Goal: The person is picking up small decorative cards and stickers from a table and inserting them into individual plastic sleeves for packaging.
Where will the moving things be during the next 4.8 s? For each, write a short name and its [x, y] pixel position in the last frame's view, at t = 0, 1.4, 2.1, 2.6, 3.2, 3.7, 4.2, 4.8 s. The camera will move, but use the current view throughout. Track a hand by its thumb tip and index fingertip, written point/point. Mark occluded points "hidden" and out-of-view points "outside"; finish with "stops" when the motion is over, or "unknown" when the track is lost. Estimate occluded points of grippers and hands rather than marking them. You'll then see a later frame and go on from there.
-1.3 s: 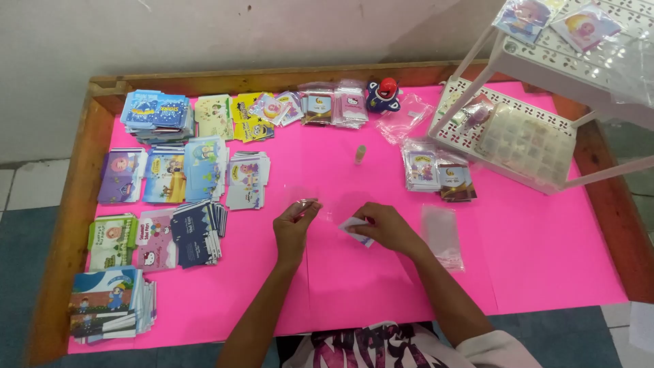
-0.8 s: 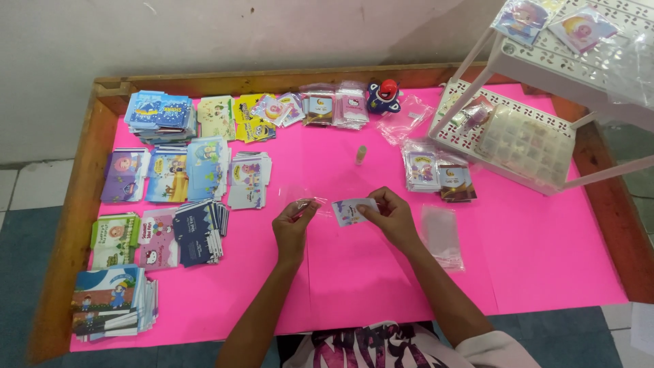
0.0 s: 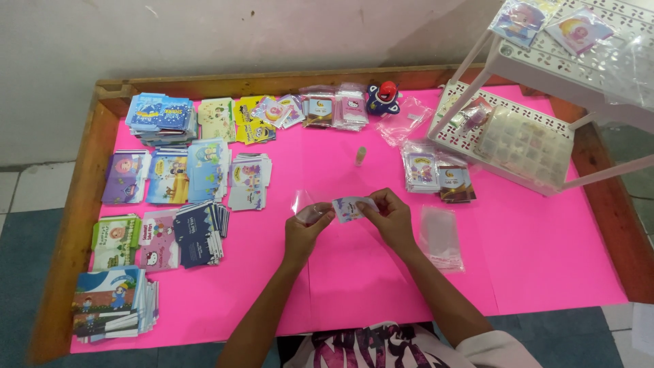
folded purple cartoon envelope: [350, 209] [324, 204] [331, 200] [328, 207] [343, 227] [351, 233] [340, 209] [335, 201]
clear plastic sleeve: [312, 206] [327, 205] [332, 201] [330, 207] [343, 225] [350, 231] [339, 205] [334, 196]
left hand: [337, 214]/[330, 205] [328, 216]/[325, 227] [341, 219]/[328, 208] [333, 217]/[326, 212] [330, 213]/[329, 206] [335, 217]/[335, 216] [340, 219]/[330, 206] [335, 214]/[330, 217]
right hand: [358, 207]/[366, 202] [342, 218]/[344, 211] [339, 212]/[339, 211] [346, 210]/[346, 199] [345, 213]/[346, 209] [349, 210]/[349, 207] [348, 208]/[351, 206] [344, 216]/[350, 198]

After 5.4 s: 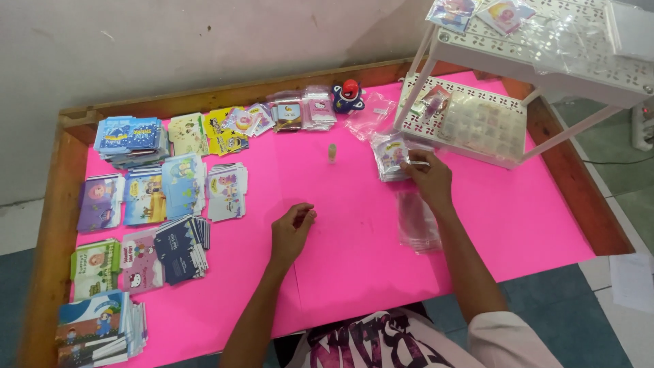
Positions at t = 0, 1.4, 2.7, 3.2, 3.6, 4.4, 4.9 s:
unfolded envelope card with white back: [225, 194] [225, 194] [225, 194] [225, 194] [222, 190] [278, 198] [311, 225]
left hand: [311, 213]/[312, 207] [313, 216]/[315, 211] [312, 215]/[314, 212] [271, 202]/[267, 196] [244, 208]/[230, 201] [254, 209]/[263, 208] [288, 206]/[287, 216]
right hand: [402, 166]/[411, 153] [373, 168]/[384, 147] [359, 179]/[383, 153] [339, 201]/[352, 175] [304, 254]/[301, 222] [322, 220]/[320, 202] [326, 215]/[325, 203]

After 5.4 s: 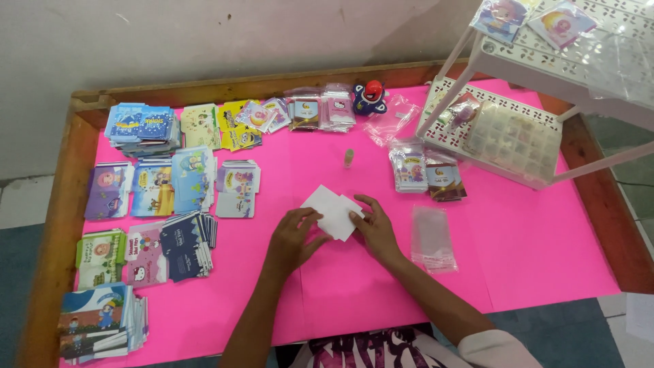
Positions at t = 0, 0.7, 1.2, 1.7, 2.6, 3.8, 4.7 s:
glue stick: [348, 158] [348, 158] [359, 201] [345, 246] [354, 216] [352, 212] [361, 219]
left hand: [329, 234]/[321, 215] [336, 240]/[336, 225] [332, 237]/[335, 230] [330, 236]/[334, 230] stops
right hand: [349, 214]/[353, 197] [340, 176]/[359, 156] [348, 206]/[356, 194] [340, 253]/[341, 241] [350, 222]/[353, 212] [349, 218]/[349, 206] [358, 227]/[357, 215]

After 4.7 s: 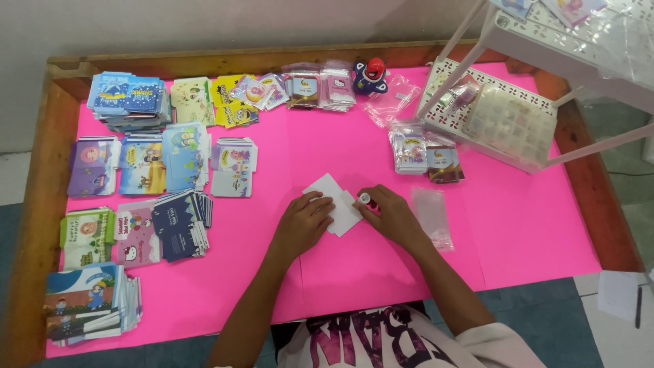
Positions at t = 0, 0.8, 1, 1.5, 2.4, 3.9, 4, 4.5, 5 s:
glue stick: [363, 199] [345, 230] [351, 225] [352, 183] [361, 204] [349, 138] [348, 135] [342, 131] [342, 131]
left hand: [329, 218]/[333, 206] [329, 219]/[333, 207] [330, 219]/[333, 208] [330, 216]/[332, 208] [336, 217]/[336, 201] [347, 246]/[339, 212] [349, 244]/[339, 214] [339, 221]/[338, 215] [339, 220]/[336, 214]
right hand: [359, 207]/[359, 196] [341, 237]/[339, 227] [348, 233]/[347, 222] [347, 189]/[348, 176] [362, 206]/[361, 197] [340, 148]/[352, 134] [339, 141]/[347, 130] [348, 155]/[361, 135] [349, 219]/[352, 211]

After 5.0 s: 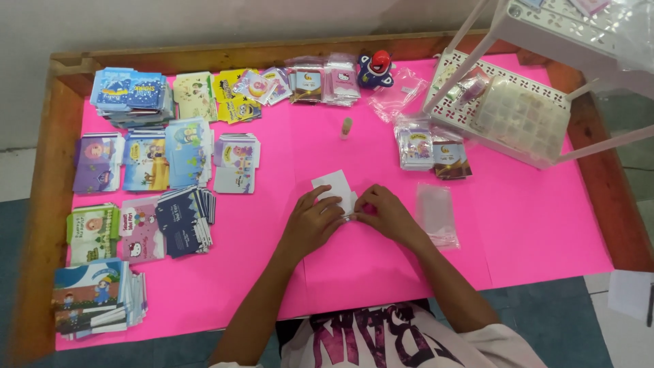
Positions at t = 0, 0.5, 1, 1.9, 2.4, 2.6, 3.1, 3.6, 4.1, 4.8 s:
unfolded envelope card with white back: [334, 194] [337, 196] [334, 195] [335, 198] [338, 198] [337, 197] [335, 197] [340, 200] [334, 197] [346, 219]
left hand: [343, 219]/[341, 213] [334, 225]/[338, 212] [330, 229]/[338, 212] [328, 230]/[336, 205] [329, 230]/[337, 206] [329, 229]/[337, 205] [329, 230]/[337, 205] [330, 229]/[337, 205] [329, 230]/[337, 207] [344, 219]/[342, 207]
right hand: [353, 217]/[357, 209] [358, 216]/[360, 209] [339, 226]/[347, 229] [351, 223]/[356, 225] [369, 215]/[374, 218] [348, 224]/[355, 227] [345, 226]/[351, 227] [369, 213]/[376, 217] [342, 225]/[350, 228] [359, 210]/[356, 186]

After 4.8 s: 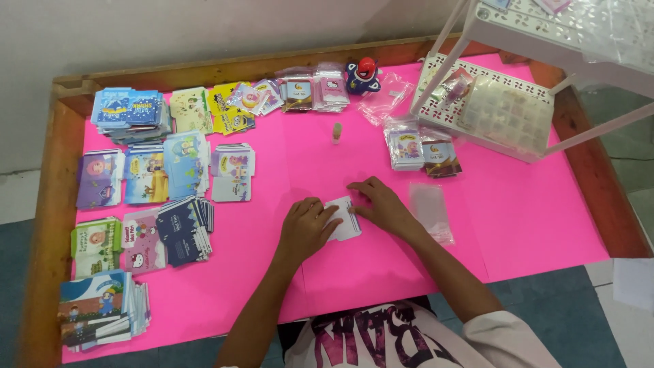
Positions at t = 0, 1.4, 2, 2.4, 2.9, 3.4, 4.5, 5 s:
unfolded envelope card with white back: [340, 220] [338, 225] [339, 224] [340, 224] [340, 236] [336, 237] [338, 240] [339, 233]
left hand: [338, 220]/[336, 208] [330, 209]/[335, 207] [326, 212]/[329, 209] [338, 212]/[330, 204] [342, 215]/[333, 207] [332, 209]/[331, 210] stops
right hand: [353, 210]/[349, 187] [356, 211]/[347, 203] [356, 210]/[351, 204] [353, 210]/[345, 196] [345, 213]/[343, 209] [338, 207]/[337, 203] [343, 211]/[341, 209] [341, 202]/[339, 202]

